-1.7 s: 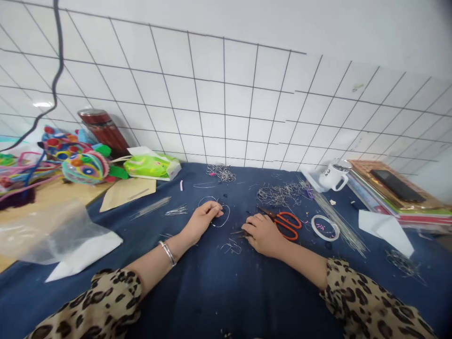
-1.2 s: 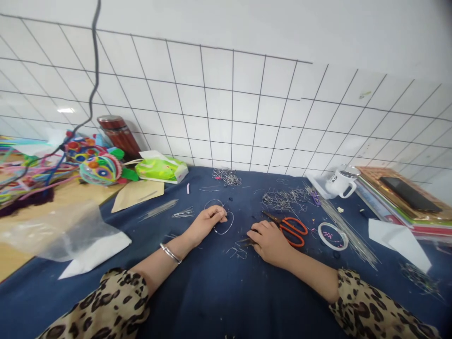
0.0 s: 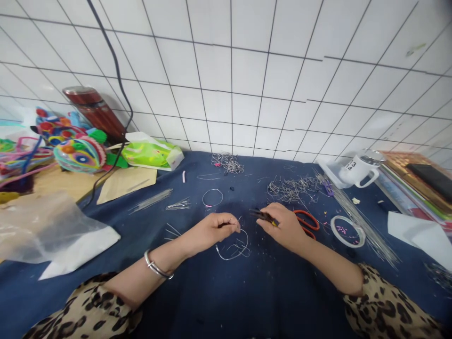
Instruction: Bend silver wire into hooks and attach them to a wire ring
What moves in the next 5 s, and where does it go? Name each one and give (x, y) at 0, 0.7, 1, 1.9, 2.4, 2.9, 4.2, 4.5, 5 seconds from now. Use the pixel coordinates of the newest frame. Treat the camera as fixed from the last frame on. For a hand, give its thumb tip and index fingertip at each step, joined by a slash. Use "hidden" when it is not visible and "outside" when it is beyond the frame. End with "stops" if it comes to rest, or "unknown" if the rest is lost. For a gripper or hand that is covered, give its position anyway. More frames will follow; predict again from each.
silver wire ring: (232, 243) (240, 252) (240, 251) (237, 242) (236, 248) stops
needle-nose pliers: (263, 216) (260, 221) (259, 223) (256, 224) (254, 227) (253, 227) (255, 230) stops
left hand: (237, 227)/(240, 232) (244, 235)/(244, 243) (243, 234)/(244, 241) (236, 226)/(239, 231) (239, 230)/(240, 236) stops
right hand: (259, 221)/(258, 217) (255, 231)/(256, 229) (253, 233)/(256, 235) (265, 225)/(264, 223) (264, 226)/(259, 220) (265, 224)/(261, 220) (263, 225)/(267, 230) (255, 233)/(265, 232) (252, 238)/(263, 236)

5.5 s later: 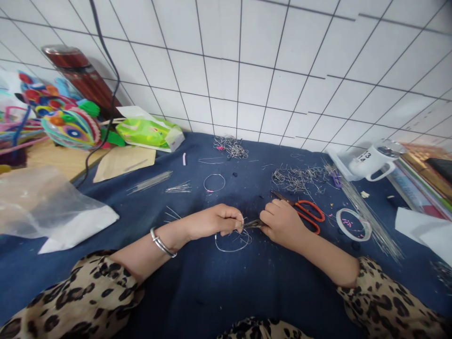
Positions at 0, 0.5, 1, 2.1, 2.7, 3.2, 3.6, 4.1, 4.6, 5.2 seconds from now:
silver wire ring: (232, 237) (231, 239) (230, 242) (230, 242) (230, 245) (231, 245) (232, 245) (233, 247) (237, 232) (242, 238)
needle-nose pliers: (257, 224) (256, 225) (255, 228) (256, 226) (255, 228) (255, 227) (256, 227) (256, 227) (263, 214) (262, 218)
left hand: (242, 225)/(242, 233) (242, 228)/(243, 235) (240, 231)/(242, 239) (240, 231)/(242, 239) (241, 230)/(241, 239) (242, 229)/(241, 237) (242, 229)/(241, 236) (242, 229)/(242, 236) (242, 215)/(244, 223) (244, 221)/(244, 228)
right hand: (260, 221)/(267, 222) (260, 221)/(266, 222) (260, 224)/(266, 224) (263, 221)/(268, 222) (262, 221)/(268, 225) (262, 221)/(268, 225) (262, 222)/(268, 225) (263, 223)/(268, 225) (263, 216)/(267, 217) (258, 225)/(256, 222)

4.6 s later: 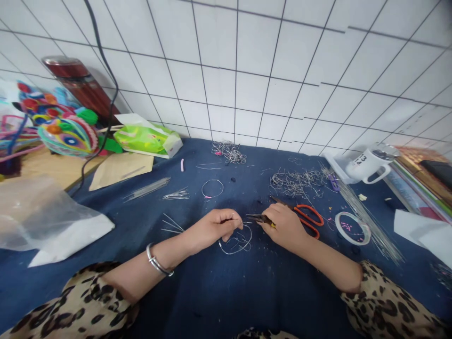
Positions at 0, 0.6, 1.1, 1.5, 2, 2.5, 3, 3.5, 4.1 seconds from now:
needle-nose pliers: (262, 219) (261, 224) (260, 232) (259, 221) (266, 215) (257, 220) stops
right hand: (262, 221)/(265, 222) (256, 231)/(255, 228) (262, 231)/(258, 229) (267, 219)/(265, 217) (272, 213)/(270, 211) (268, 217)/(264, 214) (268, 216)/(264, 212) (268, 215)/(266, 214) (265, 217)/(269, 219)

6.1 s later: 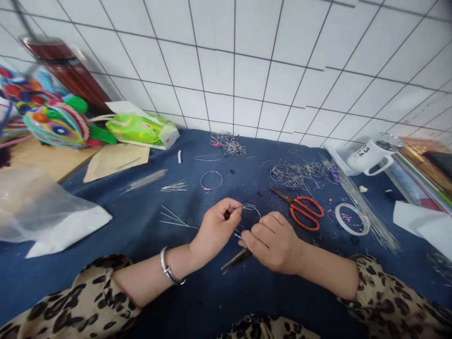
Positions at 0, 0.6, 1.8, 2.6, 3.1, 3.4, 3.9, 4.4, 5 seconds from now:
silver wire ring: (246, 220) (245, 222) (243, 222) (240, 229) (239, 237) (237, 238) (242, 245) (237, 239) (244, 231)
needle-nose pliers: (240, 257) (243, 258) (248, 257) (251, 260) (257, 241) (258, 232) (260, 220) (262, 217) (265, 212)
left hand: (240, 209)/(243, 211) (240, 210)/(242, 213) (239, 209)/(241, 212) (241, 212)/(241, 216) (242, 223)/(243, 227) (242, 223)/(243, 227) (249, 228)/(251, 226) (247, 215)/(243, 221) (244, 211)/(244, 216)
right hand: (247, 243)/(247, 237) (251, 241)/(247, 237) (253, 242)/(247, 235) (259, 240)/(251, 238) (265, 227)/(255, 225) (261, 226)/(254, 221) (260, 224)/(261, 226) (255, 225)/(260, 228) (257, 222)/(261, 224)

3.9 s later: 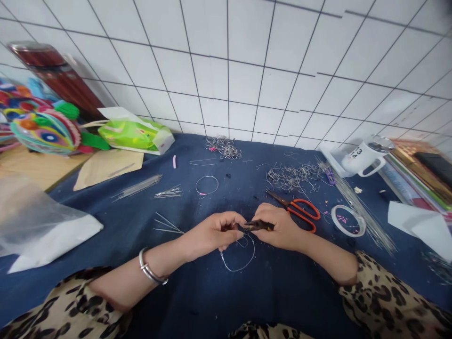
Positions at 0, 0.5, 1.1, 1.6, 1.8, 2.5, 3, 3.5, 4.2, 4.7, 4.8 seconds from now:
silver wire ring: (238, 251) (233, 245) (240, 237) (241, 235) (240, 235) (241, 232) (243, 234) (242, 231) (242, 233) (238, 230) (237, 229)
needle-nose pliers: (256, 225) (258, 222) (261, 217) (260, 215) (261, 216) (257, 217) (259, 217) (259, 216) (259, 217) (261, 214) (261, 212)
left hand: (244, 234)/(247, 231) (242, 220)/(239, 227) (240, 217)/(240, 221) (239, 216)/(239, 220) (237, 214)/(238, 219) (245, 218)/(246, 220) (245, 216)/(246, 218) (246, 219)/(245, 219) (246, 218)/(244, 219) (238, 213)/(237, 213) (238, 211)/(236, 213)
right hand: (256, 229)/(257, 231) (251, 230)/(256, 233) (253, 227)/(257, 229) (252, 225)/(256, 228) (253, 226)/(257, 229) (252, 228)/(258, 231) (253, 225)/(257, 229) (252, 225)/(257, 229) (253, 225)/(259, 230) (258, 221)/(258, 217) (260, 219)/(262, 214)

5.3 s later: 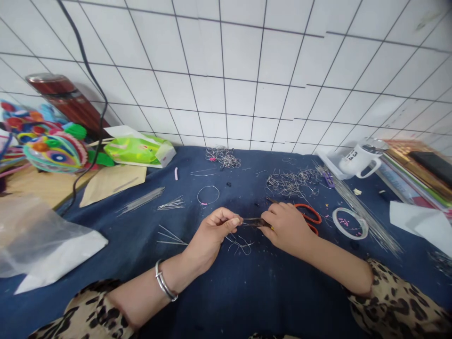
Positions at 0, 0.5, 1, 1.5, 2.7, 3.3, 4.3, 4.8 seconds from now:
silver wire ring: (239, 235) (242, 235) (243, 236) (243, 237) (246, 241) stops
left hand: (240, 220)/(239, 221) (241, 222)/(239, 223) (241, 224)/(239, 225) (242, 226)/(240, 226) (247, 229)/(247, 233) stops

